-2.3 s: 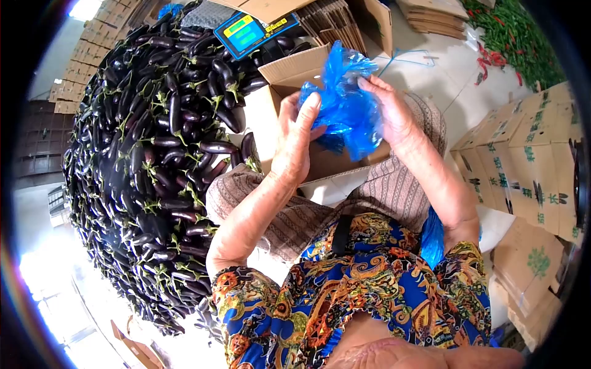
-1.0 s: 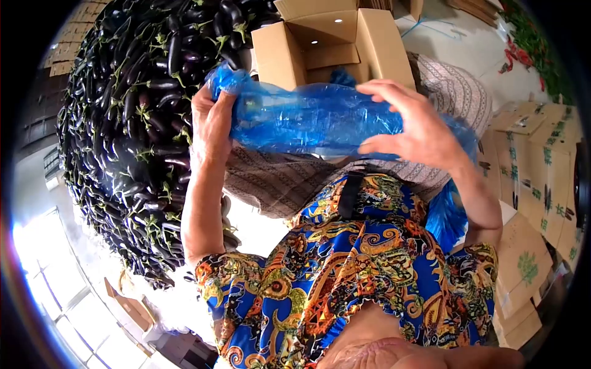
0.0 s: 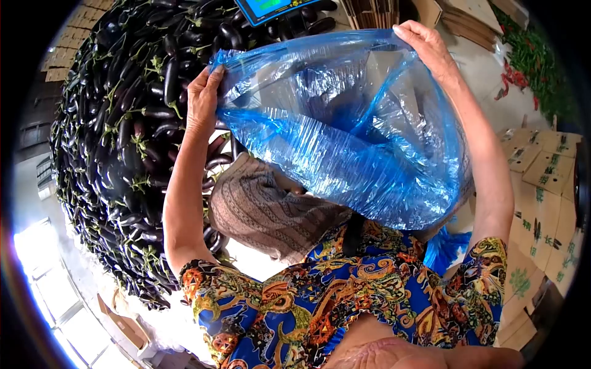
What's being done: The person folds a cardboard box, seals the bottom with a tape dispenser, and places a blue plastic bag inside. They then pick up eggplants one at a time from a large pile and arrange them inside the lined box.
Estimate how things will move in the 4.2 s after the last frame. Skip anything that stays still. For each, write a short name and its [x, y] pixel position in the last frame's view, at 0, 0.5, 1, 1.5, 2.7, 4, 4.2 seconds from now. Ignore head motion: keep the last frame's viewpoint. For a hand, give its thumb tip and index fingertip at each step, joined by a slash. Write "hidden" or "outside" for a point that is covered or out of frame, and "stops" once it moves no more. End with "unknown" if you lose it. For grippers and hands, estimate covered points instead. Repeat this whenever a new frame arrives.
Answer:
blue plastic bag: [342, 129] [358, 125] [337, 121] [337, 121] [335, 125] [347, 137] [348, 135]
open cardboard box: [332, 115] [332, 115] [332, 115] [332, 115] [332, 115] [344, 138] [345, 138]
left hand: [219, 67]/[229, 68] [254, 74]/[256, 81] [219, 101]/[215, 92] [303, 125]/[303, 102] [303, 208]/[313, 199] [285, 111]/[284, 100] [286, 113]/[287, 102]
right hand: [394, 30]/[392, 36] [399, 47]/[400, 48] [414, 91]/[409, 79] [379, 134]/[377, 90] [418, 178]/[415, 177] [423, 143]/[431, 139] [422, 114]/[424, 111]

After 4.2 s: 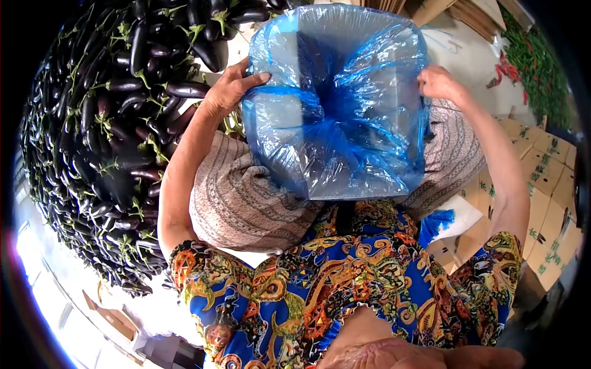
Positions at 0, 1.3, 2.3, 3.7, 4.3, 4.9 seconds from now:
blue plastic bag: [337, 103] [346, 92] [381, 85] [352, 85] [362, 88] [365, 98]
open cardboard box: [337, 106] [341, 101] [347, 90] stops
dark purple eggplant: [212, 117] [212, 117] [206, 123] [357, 94] [341, 97] hidden
left hand: [270, 75]/[270, 64] [294, 104]/[290, 87] [220, 135]/[213, 134] [247, 97]/[252, 82] outside outside
right hand: [418, 88]/[419, 86] [347, 6]/[352, 6] [356, 107]/[352, 96] [345, 67]/[343, 83] [327, 73]/[318, 76] [379, 105]/[376, 108]

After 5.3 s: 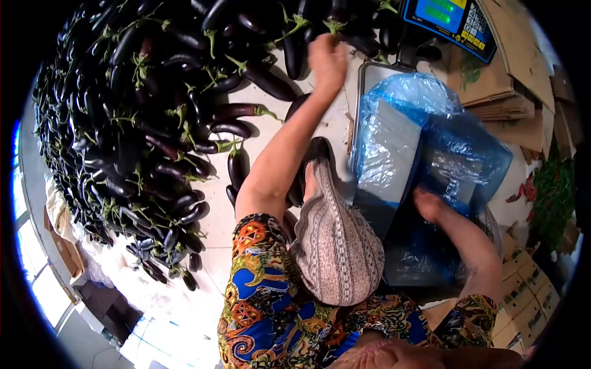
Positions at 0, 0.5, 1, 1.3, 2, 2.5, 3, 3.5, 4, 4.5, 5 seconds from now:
large dark purple eggplant: [338, 8] [338, 2] [364, 72] [418, 138] [325, 112] stops
dark purple eggplant: [294, 55] [294, 55] [294, 55] [294, 55] [294, 55] [313, 85] [469, 220] [440, 173] [417, 165] hidden hidden
long dark purple eggplant: [217, 14] [217, 14] [217, 14] [217, 14] [217, 14] [217, 14] [217, 14] [217, 14] [217, 14] [217, 14] outside
left hand: [345, 44]/[339, 38] [342, 32]/[328, 26] [306, 122]/[318, 109] [328, 165]/[339, 148] [292, 103]/[283, 91] [309, 83]/[320, 84] [429, 174]/[431, 130] [323, 124]/[325, 113] [279, 100]/[274, 93] [251, 72]/[236, 62] [237, 19]/[236, 22]
right hand: [416, 199]/[410, 194] [415, 191]/[421, 192] [477, 157]/[483, 140] [455, 208]/[470, 188] [421, 213]/[417, 195] [426, 195]/[423, 180] [479, 223]/[475, 179] [447, 195]/[456, 175] [410, 181]/[401, 164] [419, 155]/[421, 148] [416, 161]/[418, 153]

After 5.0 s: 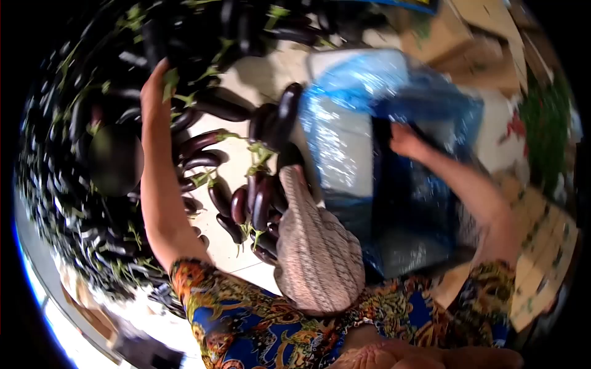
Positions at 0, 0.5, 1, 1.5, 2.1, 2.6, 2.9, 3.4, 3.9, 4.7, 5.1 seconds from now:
large dark purple eggplant: [285, 115] [285, 115] [285, 115] [285, 115] [285, 115] [285, 115] [285, 115] [285, 115] [285, 115] [285, 115] [277, 106]
long dark purple eggplant: [155, 42] [381, 190] [367, 133] [375, 134] hidden hidden hidden hidden hidden hidden hidden
dark purple eggplant: [222, 107] [222, 107] [222, 107] [222, 107] [222, 107] [217, 110] [296, 143] [429, 208] [382, 126] hidden hidden
left hand: [163, 61]/[165, 63] [359, 206]/[345, 190] [386, 157]/[373, 125] [382, 173]/[391, 157] [215, 139]/[210, 136] [223, 107]/[215, 105] [322, 187]/[284, 113] [279, 148]/[277, 129] [257, 213]/[259, 208] [262, 189]/[249, 180] [289, 126]/[270, 112]
right hand: [390, 138]/[390, 128] [433, 128]/[437, 105] [414, 121]/[415, 99] [435, 116]/[435, 110] [394, 217]/[388, 208] [408, 170]/[404, 164] [403, 186]/[392, 119] [415, 190]/[406, 163] [365, 149]/[361, 126] [395, 154]/[393, 154] [389, 157]/[385, 140]

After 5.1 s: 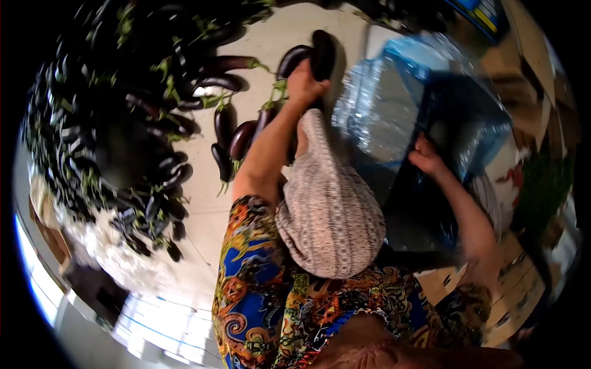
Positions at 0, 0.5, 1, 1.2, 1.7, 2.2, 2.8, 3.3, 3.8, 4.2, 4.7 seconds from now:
large dark purple eggplant: [322, 57] [415, 113] [480, 202] [470, 201] [438, 156] [411, 137] [412, 133] [417, 141] [423, 152] stops
slender purple eggplant: hidden hidden hidden hidden hidden hidden hidden outside outside outside [318, 14]
left hand: [324, 81]/[311, 61] [351, 153]/[362, 75] [461, 126]/[465, 111] [429, 120]/[442, 114] [386, 140]/[402, 140] [390, 131]/[392, 134] [402, 148]/[405, 148] [459, 288]/[482, 293] [294, 16]/[287, 2] [285, 17]/[275, 5] [315, 21]/[293, 11]
right hand: [405, 149]/[407, 133] [428, 142]/[440, 128] [471, 206]/[474, 167] [469, 195]/[467, 174] [428, 150]/[435, 134] [394, 150]/[416, 136] [398, 151]/[414, 140] [420, 117]/[426, 99] [431, 133]/[432, 118] [424, 141]/[434, 118] [419, 142]/[427, 130]

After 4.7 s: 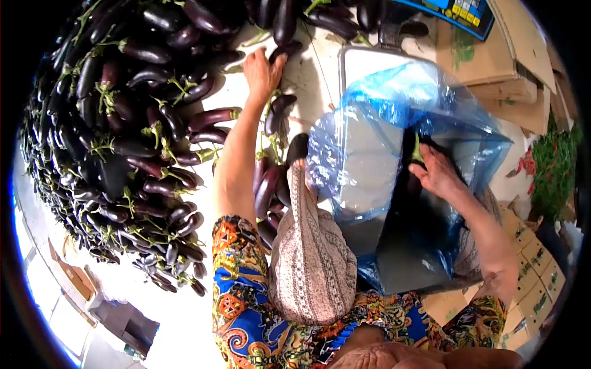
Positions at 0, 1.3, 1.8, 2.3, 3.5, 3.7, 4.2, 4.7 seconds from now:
slender purple eggplant: [284, 52] [301, 112] stops
dark purple eggplant: [285, 19] [278, 9] [275, 52] [281, 92] [267, 75] stops
left hand: [286, 57]/[262, 51] [284, 32]/[264, 34] [281, 72]/[287, 83] [274, 106]/[274, 115] [182, 52]/[169, 38] [186, 42]/[180, 33] [160, 79]/[155, 59] [176, 115]/[171, 107]
right hand: [413, 165]/[420, 150] [417, 173]/[419, 151] [417, 171]/[416, 153] [415, 167]/[415, 152] [422, 154]/[420, 139] [424, 153]/[423, 136] [426, 156]/[425, 139] [426, 155]/[425, 141]

